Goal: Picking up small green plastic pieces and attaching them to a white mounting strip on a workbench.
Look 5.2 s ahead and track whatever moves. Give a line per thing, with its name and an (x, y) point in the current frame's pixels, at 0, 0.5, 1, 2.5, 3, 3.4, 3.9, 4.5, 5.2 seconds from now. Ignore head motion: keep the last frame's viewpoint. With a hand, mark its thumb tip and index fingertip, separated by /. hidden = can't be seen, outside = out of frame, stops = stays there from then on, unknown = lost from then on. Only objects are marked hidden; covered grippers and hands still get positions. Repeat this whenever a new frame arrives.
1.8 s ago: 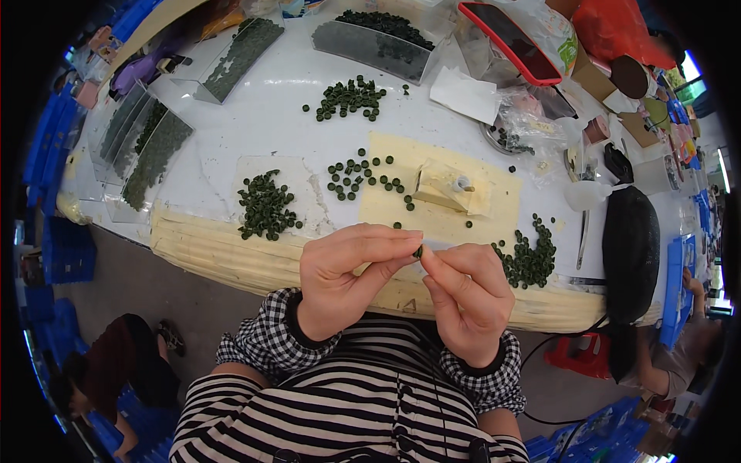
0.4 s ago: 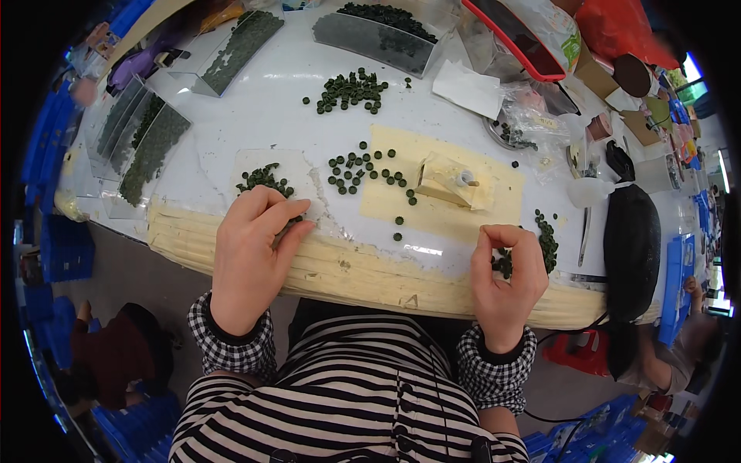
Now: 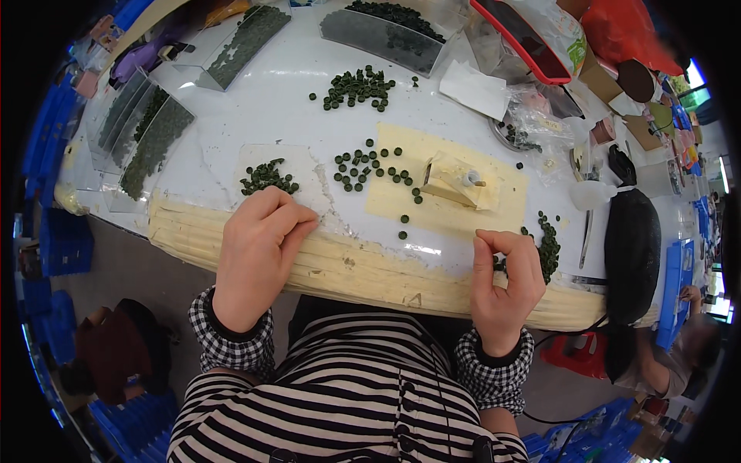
small green plastic ring: (403, 235) (403, 235) (403, 235) (403, 235) (403, 235) (403, 235) (424, 247) (453, 263) (442, 261)
small green plastic cap: (404, 219) (404, 219) (404, 219) (404, 219) (404, 219) (404, 219) (415, 234) (429, 255) (437, 262)
left hand: (307, 226)/(306, 215) (331, 248)/(329, 238) (339, 257)/(347, 238) (355, 254)/(365, 236) (366, 250)/(376, 235) (373, 239)/(383, 225) (383, 256)/(395, 238) (414, 261)/(434, 238) (421, 268)/(435, 249)
right hand: (479, 240)/(486, 237) (452, 255)/(460, 250) (441, 259)/(443, 250) (434, 265)/(436, 256) (434, 265)/(438, 256) (413, 273)/(412, 262) (434, 258)/(435, 250) (449, 273)/(456, 259) (441, 269)/(447, 257)

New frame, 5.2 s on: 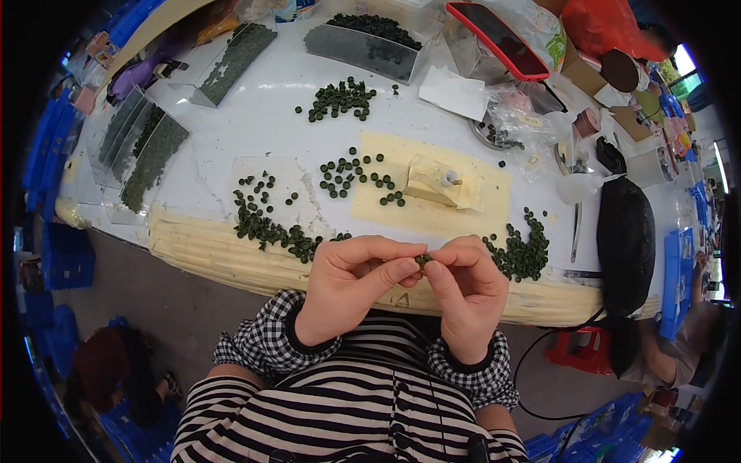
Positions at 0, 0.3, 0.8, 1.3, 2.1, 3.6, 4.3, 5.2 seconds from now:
right hand: (426, 268)/(431, 256) (421, 273)/(429, 260) (423, 279)/(427, 258) stops

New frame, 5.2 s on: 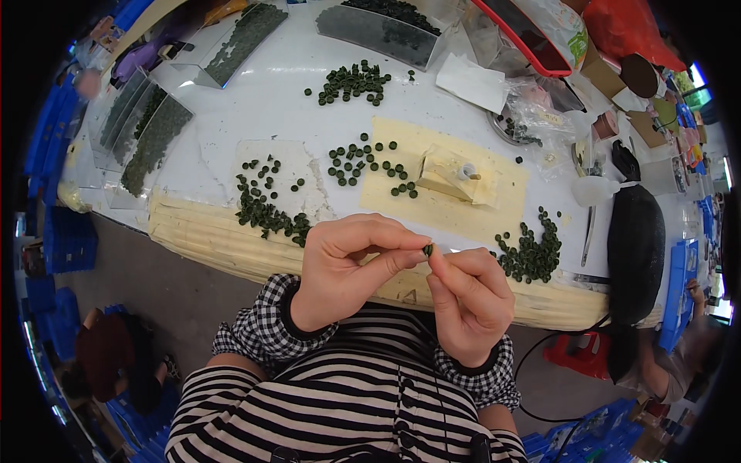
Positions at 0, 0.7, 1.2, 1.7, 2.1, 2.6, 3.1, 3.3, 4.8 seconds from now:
small green plastic ring: (428, 249) (429, 244) (420, 236) (419, 238) (419, 238) (408, 234) (411, 238) (414, 241) (418, 245)
small green plastic cap: (426, 249) (427, 244) (420, 236) (419, 238) (419, 238) (408, 234) (410, 238) (413, 241) (416, 245)
glue applicator needle: (475, 176) (475, 176) (476, 175) (480, 238) (475, 232) (503, 175) (474, 176) stops
left hand: (411, 259)/(423, 242) (409, 252)/(422, 234) (395, 238)/(418, 226) (398, 240)/(419, 228) (397, 239)/(417, 228) (396, 243)/(406, 223) (396, 249)/(406, 229) (399, 251)/(410, 233) unknown

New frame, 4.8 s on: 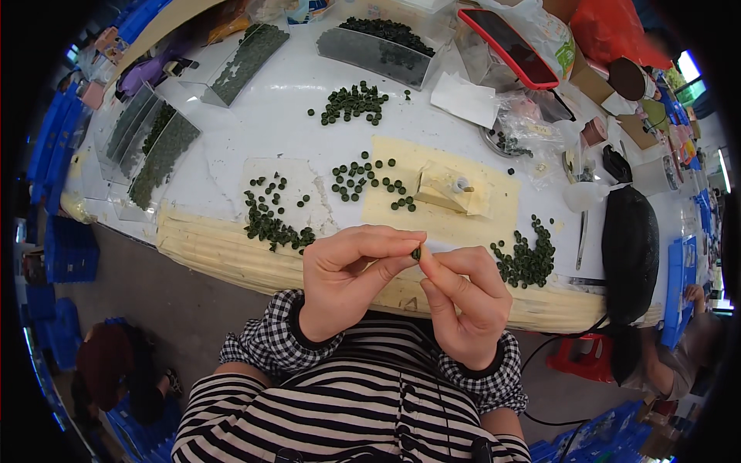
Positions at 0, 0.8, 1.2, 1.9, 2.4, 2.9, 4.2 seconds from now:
small green plastic piece: hidden (401, 246) (390, 240) (390, 240) (390, 240) hidden (457, 267)
right hand: (420, 279)/(421, 249) (491, 269)/(497, 256) (476, 271)/(481, 259) (474, 267)/(480, 263) (460, 276)/(460, 262) (427, 253)/(429, 236) (456, 276)/(454, 261)

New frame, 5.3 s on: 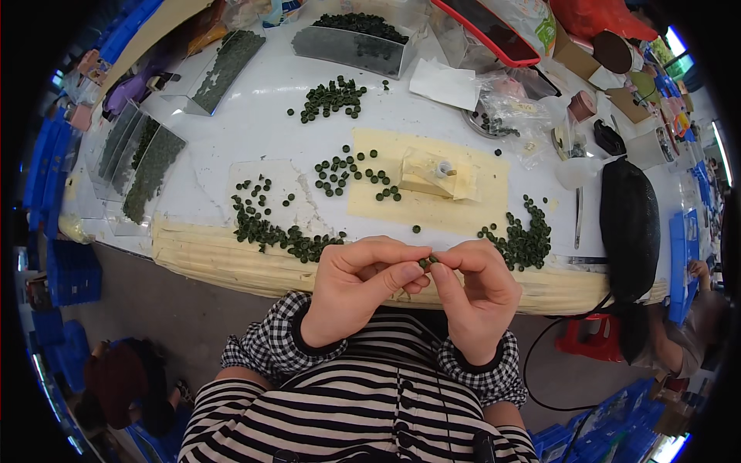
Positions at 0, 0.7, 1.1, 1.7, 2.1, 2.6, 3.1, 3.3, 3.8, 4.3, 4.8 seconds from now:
right hand: (432, 270)/(439, 259) (426, 267)/(431, 252) (423, 271)/(428, 250) (420, 278)/(424, 254) (422, 277)/(425, 252) (418, 280)/(421, 256) (420, 279)/(422, 256) (420, 279)/(422, 256) (418, 279)/(419, 256) (417, 278)/(418, 255) (422, 276)/(426, 251)

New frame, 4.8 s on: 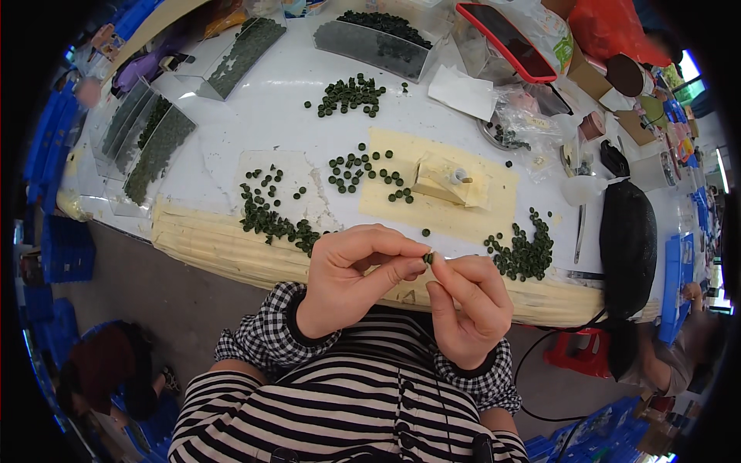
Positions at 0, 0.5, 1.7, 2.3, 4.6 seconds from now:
small green plastic piece: (428, 258) (416, 241) (414, 247) (406, 238) (418, 250)
glue applicator needle: (467, 179) (464, 180) (503, 208) (466, 180) (466, 180)
left hand: (410, 266)/(423, 248) (394, 243)/(414, 231) (399, 253)/(414, 235) (393, 248)/(400, 226) (405, 256)/(416, 240)
right hand: (429, 280)/(437, 254) (468, 189)/(476, 173) (502, 209)/(503, 202) (453, 238)/(461, 207) (420, 280)/(420, 250)

